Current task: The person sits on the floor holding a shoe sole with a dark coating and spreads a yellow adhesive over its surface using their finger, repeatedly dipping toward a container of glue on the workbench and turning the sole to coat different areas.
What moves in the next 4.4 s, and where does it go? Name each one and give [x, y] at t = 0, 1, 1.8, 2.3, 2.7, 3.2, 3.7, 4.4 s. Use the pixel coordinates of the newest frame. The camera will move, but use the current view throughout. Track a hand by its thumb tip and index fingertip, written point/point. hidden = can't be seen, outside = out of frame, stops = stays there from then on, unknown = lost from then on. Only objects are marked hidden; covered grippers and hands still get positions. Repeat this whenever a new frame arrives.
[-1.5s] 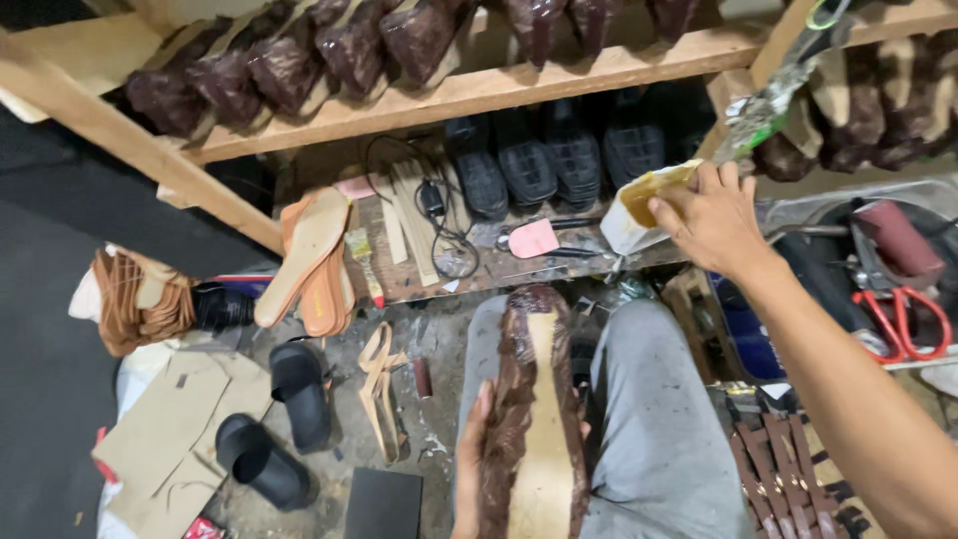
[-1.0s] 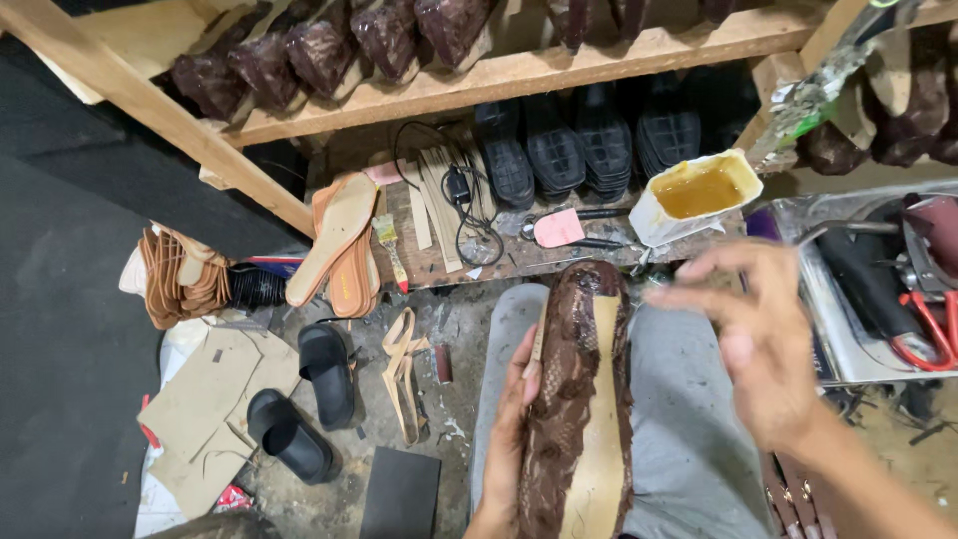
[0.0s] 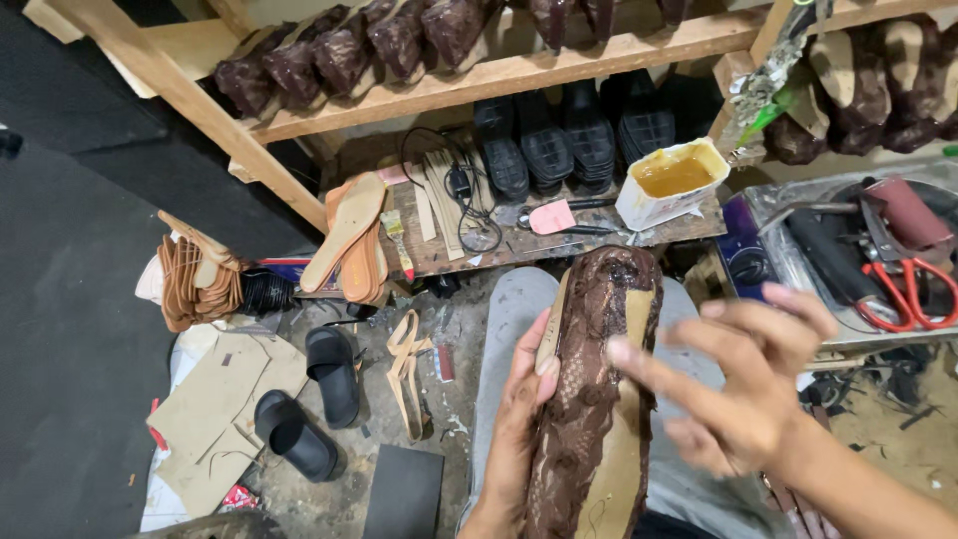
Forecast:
brown lace shoe with tan underside: [596, 401] [605, 401] [604, 408] [602, 409] [596, 416] [596, 414] [573, 388] [570, 350]
left hand: [548, 369]/[558, 310] [558, 363]/[567, 304] [559, 366]/[562, 310] [559, 371]/[566, 315] [558, 375]/[575, 320] [551, 370]/[581, 326] [523, 361]/[579, 353] [524, 330]/[583, 313]
right hand: [669, 423]/[624, 344] [671, 465]/[631, 414] [664, 456]/[633, 408] [668, 438]/[627, 392] [668, 429]/[629, 382] [682, 384]/[640, 340] [731, 188]/[703, 190] [688, 245]/[662, 249]

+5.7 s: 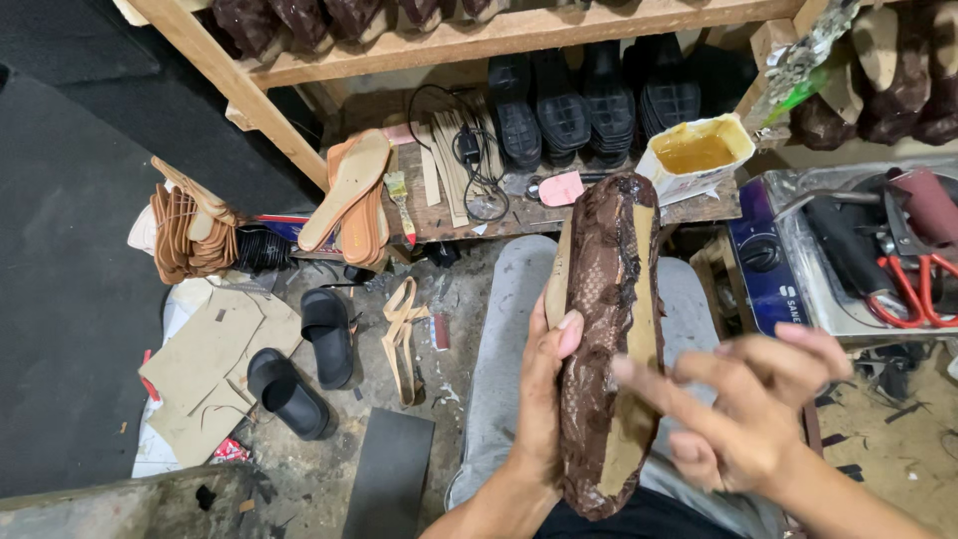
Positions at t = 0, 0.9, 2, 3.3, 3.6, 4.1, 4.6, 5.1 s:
brown lace shoe with tan underside: [609, 344] [603, 342] [591, 305] [617, 335] [616, 333] [613, 334] [607, 335] [604, 334]
left hand: [567, 323]/[579, 273] [568, 320]/[567, 271] [540, 307]/[552, 247] [581, 330]/[579, 258] [578, 326]/[582, 258] [574, 328]/[575, 262] [560, 331]/[567, 264] [561, 341]/[565, 265]
right hand: [663, 434]/[623, 368] [648, 404]/[618, 352] [701, 307]/[647, 276] [668, 431]/[624, 365] [668, 447]/[624, 392] [661, 454]/[618, 406] [672, 434]/[624, 390] [674, 414]/[628, 372]

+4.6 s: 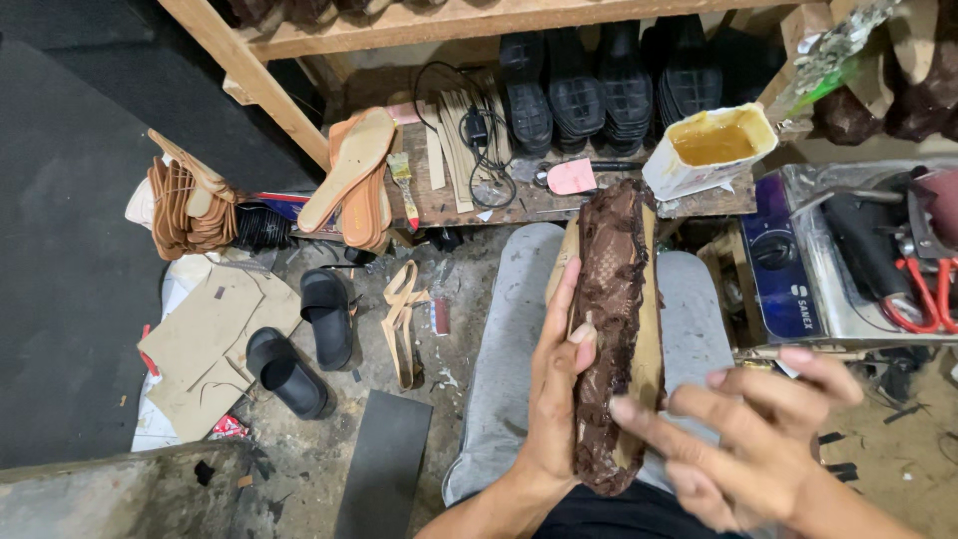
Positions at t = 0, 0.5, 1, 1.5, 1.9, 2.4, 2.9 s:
brown lace shoe with tan underside: [615, 335] [612, 335] [610, 333] [611, 344] [618, 353] [619, 358] [621, 363]
left hand: [567, 331]/[576, 258] [569, 342]/[574, 260] [567, 345]/[569, 261] [560, 362]/[576, 269] [545, 376]/[582, 287] [541, 383]/[588, 292] [540, 390]/[592, 299]
right hand: [679, 441]/[631, 392] [683, 421]/[636, 375] [674, 392]/[632, 352] [677, 370]/[640, 319] [704, 349]/[670, 298] [708, 349]/[675, 293] [721, 314]/[695, 260]

